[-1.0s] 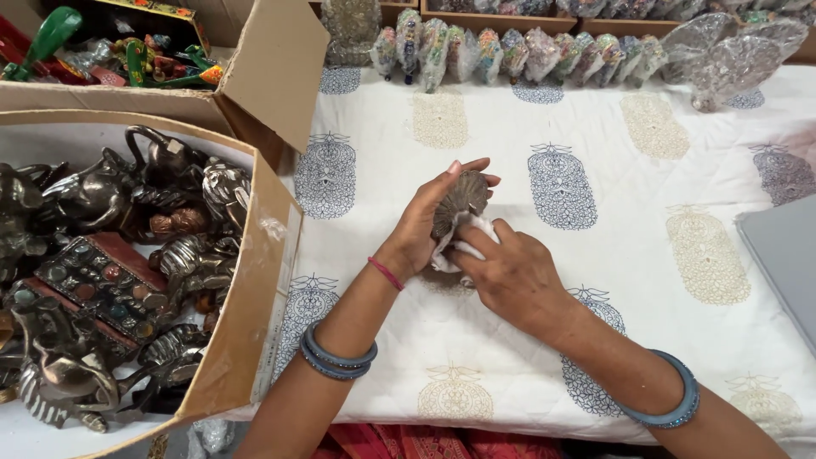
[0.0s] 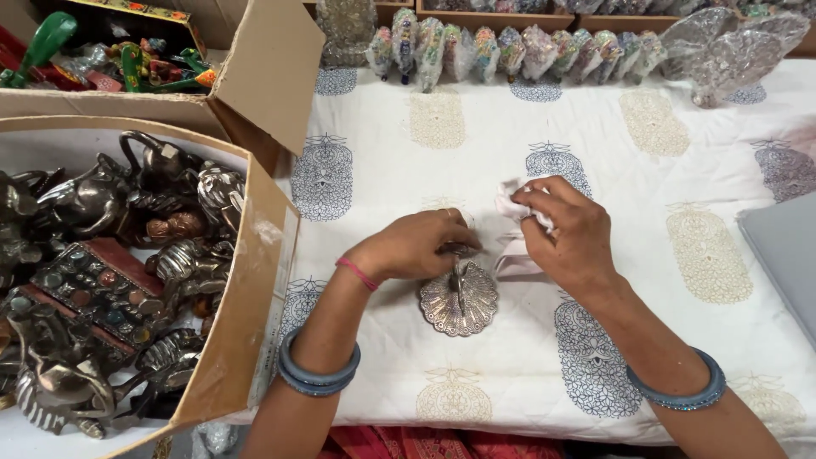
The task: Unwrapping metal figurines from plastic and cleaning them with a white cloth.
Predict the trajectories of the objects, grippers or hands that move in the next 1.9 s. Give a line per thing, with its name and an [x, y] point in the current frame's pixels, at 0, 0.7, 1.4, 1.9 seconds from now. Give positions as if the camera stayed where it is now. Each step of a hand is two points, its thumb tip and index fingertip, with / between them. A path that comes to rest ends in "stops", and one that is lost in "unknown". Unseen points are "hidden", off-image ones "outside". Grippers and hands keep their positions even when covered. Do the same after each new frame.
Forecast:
ornate metal figurine with scalloped base: [458, 291] [477, 201] [473, 207] [473, 207]
white cleaning cloth: [520, 227] [529, 201] [508, 191] [498, 203]
left hand: [459, 257]/[473, 241] [473, 236]/[455, 219] [486, 243]/[465, 224] [482, 238]/[462, 230]
right hand: [531, 214]/[518, 198] [538, 204]/[531, 173] [514, 220]/[494, 190] [517, 230]/[498, 220]

